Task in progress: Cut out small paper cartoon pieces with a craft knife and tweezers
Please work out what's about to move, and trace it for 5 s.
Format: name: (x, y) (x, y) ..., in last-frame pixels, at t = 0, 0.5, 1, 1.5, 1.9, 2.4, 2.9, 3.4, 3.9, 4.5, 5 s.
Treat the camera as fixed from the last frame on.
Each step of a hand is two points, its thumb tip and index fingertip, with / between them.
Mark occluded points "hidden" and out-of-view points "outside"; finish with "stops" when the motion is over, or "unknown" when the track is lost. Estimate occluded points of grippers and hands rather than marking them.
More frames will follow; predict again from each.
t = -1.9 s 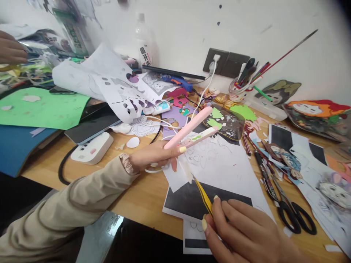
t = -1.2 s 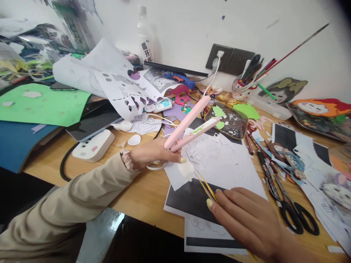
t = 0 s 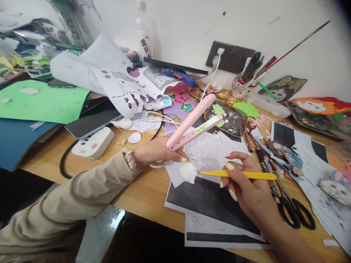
pink hair straightener: (192, 127) (194, 127) (193, 126) (191, 125) (193, 125) (192, 140) (190, 136) (191, 137) (190, 147) (189, 149) (191, 147)
yellow tweezers: (239, 174) (234, 173) (231, 171) (234, 170) (238, 172) (241, 173) (241, 172) (241, 172) (243, 172) (251, 170) (263, 175)
small white cutout piece: (188, 172) (187, 173) (187, 173) (190, 171) (192, 176) (195, 178) (195, 179) (195, 178) (196, 178) (201, 172) (204, 165)
left hand: (187, 162)/(188, 157) (186, 163)/(187, 160) (187, 164)/(186, 159) (188, 159)/(189, 152) (185, 144)/(181, 149) (181, 148)/(174, 142) (179, 147)/(171, 143) (181, 146)/(177, 135) (182, 154)/(183, 139) (182, 149)/(186, 138) (196, 164)/(195, 167)
right hand: (230, 166)/(228, 159) (227, 165)/(225, 159) (225, 163)/(224, 159) (228, 162)/(228, 159) (231, 162)/(230, 159) (235, 162)/(235, 159) (235, 164)/(235, 160) (235, 163)/(234, 160) (236, 163)/(236, 159) (245, 161)/(247, 157) (254, 163)/(261, 160)

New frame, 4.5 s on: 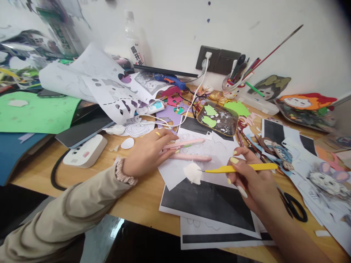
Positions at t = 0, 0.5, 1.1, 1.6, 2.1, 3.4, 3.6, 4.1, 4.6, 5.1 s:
yellow tweezers: (240, 168) (250, 171) (262, 179) (243, 190) (242, 192) (250, 191) (253, 191) (251, 190) (271, 188) (270, 173)
small white cutout piece: (193, 172) (195, 166) (196, 167) (201, 173) (204, 172) (198, 168) (203, 179) (197, 173) (195, 161) (195, 163)
left hand: (174, 151)/(178, 140) (186, 166)/(186, 168) (184, 172)/(189, 170) (180, 181)/(190, 183) (195, 189)/(199, 178) (189, 176)/(192, 175) (191, 178)/(194, 177) (189, 167)/(190, 173) (184, 162)/(188, 160) (185, 165)/(189, 158)
right hand: (234, 159)/(235, 155) (241, 161)/(247, 157) (274, 160)/(245, 174) (213, 192)/(208, 192) (210, 188)/(206, 189) (222, 186)/(220, 185) (224, 183)/(220, 181) (221, 182)/(219, 181) (245, 171)/(236, 180) (301, 158)/(254, 165)

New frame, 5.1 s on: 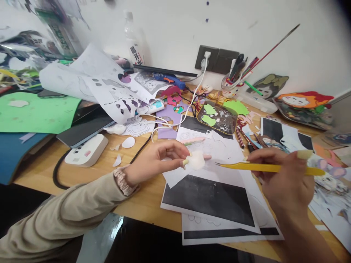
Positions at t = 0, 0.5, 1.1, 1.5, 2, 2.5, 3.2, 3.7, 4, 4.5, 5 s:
yellow tweezers: (269, 168) (262, 169) (282, 157) (294, 123) (261, 120) (260, 121) (254, 121) (257, 123) (263, 121) (268, 117) (244, 125)
small white cutout piece: (196, 160) (194, 161) (218, 144) (250, 116) (232, 119) (231, 121) (230, 120) (231, 122) stops
left hand: (186, 163)/(189, 156) (186, 161)/(186, 150) (187, 161)/(186, 152) (186, 159)/(185, 155) (184, 152)/(186, 156) (184, 151)/(187, 155) (183, 152)/(186, 155) (183, 153)/(186, 155) (184, 152)/(186, 155) (183, 153)/(185, 156) (175, 155)/(175, 142)
right hand: (297, 153)/(253, 161) (247, 159)/(251, 151) (268, 146)/(278, 137) (289, 117)/(302, 112) (259, 116)/(263, 112) (256, 117)/(258, 115) (249, 118)/(249, 116) (251, 120)/(249, 122) (256, 118)/(254, 120) (258, 115)/(256, 114) (232, 125)/(229, 123)

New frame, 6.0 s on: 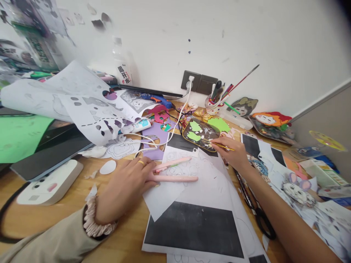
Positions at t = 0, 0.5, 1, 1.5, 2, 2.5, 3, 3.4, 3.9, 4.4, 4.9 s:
pink hair straightener: (171, 171) (171, 171) (171, 171) (172, 168) (174, 161) (171, 165) (173, 168) (174, 169) (174, 168) (177, 174) (177, 175)
yellow tweezers: (223, 146) (215, 148) (223, 131) (252, 130) (275, 154) (264, 175) (223, 207) (216, 214) (219, 217) (234, 199) (228, 201)
small green cutout piece: (194, 137) (194, 137) (196, 130) (213, 123) (235, 134) (213, 155) (197, 165) (191, 169) (191, 166) (192, 177) (193, 180)
left hand: (156, 180)/(157, 167) (156, 180)/(157, 168) (156, 178)/(155, 169) (155, 172)/(158, 163) (154, 163)/(158, 163) (154, 160)/(156, 156) (155, 163)/(157, 155) (155, 163)/(157, 154) (156, 162)/(157, 154) (156, 163)/(156, 159) (156, 163)/(154, 161)
right hand: (214, 146)/(210, 143) (210, 148)/(206, 146) (217, 131)/(214, 131) (251, 124)/(245, 127) (278, 149)/(272, 152) (256, 169)/(251, 164) (216, 197)/(213, 197) (208, 204)/(204, 205) (211, 207)/(206, 206) (223, 194)/(225, 192) (221, 196)/(221, 197)

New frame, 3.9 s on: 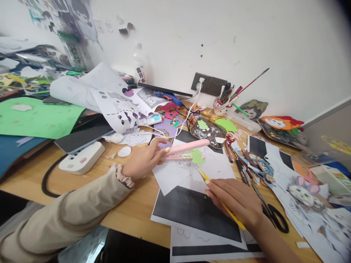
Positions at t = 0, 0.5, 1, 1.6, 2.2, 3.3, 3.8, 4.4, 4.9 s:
pink hair straightener: (184, 150) (186, 154) (186, 156) (185, 156) (186, 158) (185, 158) stops
yellow tweezers: (220, 199) (236, 185) (230, 187) (231, 186) (231, 185) (233, 186) (232, 187) stops
small green cutout piece: (197, 156) (198, 163) (199, 166) stops
left hand: (167, 149)/(167, 143) (167, 149)/(166, 147) (167, 150)/(164, 149) (164, 146)/(162, 149) (162, 146)/(160, 150) stops
right hand: (214, 192)/(210, 188) (225, 182)/(228, 178) (223, 182)/(224, 182) (224, 181)/(226, 182) (225, 181)/(225, 181) (224, 185)/(225, 184) (223, 187)/(224, 185) (223, 189)/(223, 187) (222, 189)/(223, 189)

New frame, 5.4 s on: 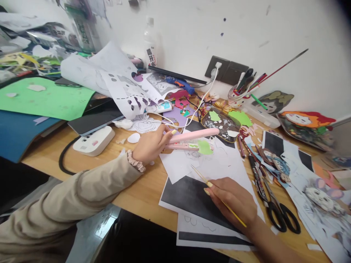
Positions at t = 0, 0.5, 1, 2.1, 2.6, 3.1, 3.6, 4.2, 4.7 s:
pink hair straightener: (191, 140) (189, 136) (189, 137) (190, 138) (190, 137) (193, 138) (195, 148) stops
yellow tweezers: (218, 195) (209, 194) (209, 193) (204, 195) (211, 199) (245, 175) (248, 181) (249, 179) (246, 178)
small green cutout piece: (205, 147) (203, 139) (202, 140) (202, 141) (203, 142) (206, 146) (208, 160) stops
left hand: (174, 131)/(170, 134) (180, 151)/(172, 134) (178, 153)/(171, 135) (177, 153)/(172, 136) (177, 153)/(172, 136) (180, 141)/(174, 135) (174, 134)/(169, 140) stops
right hand: (211, 192)/(208, 193) (203, 191)/(201, 192) (203, 189)/(205, 197) (201, 197)/(202, 200) (208, 197)/(211, 205) (236, 174)/(239, 167) (238, 174)/(238, 176) (240, 171)/(240, 173) (237, 173)/(237, 174)

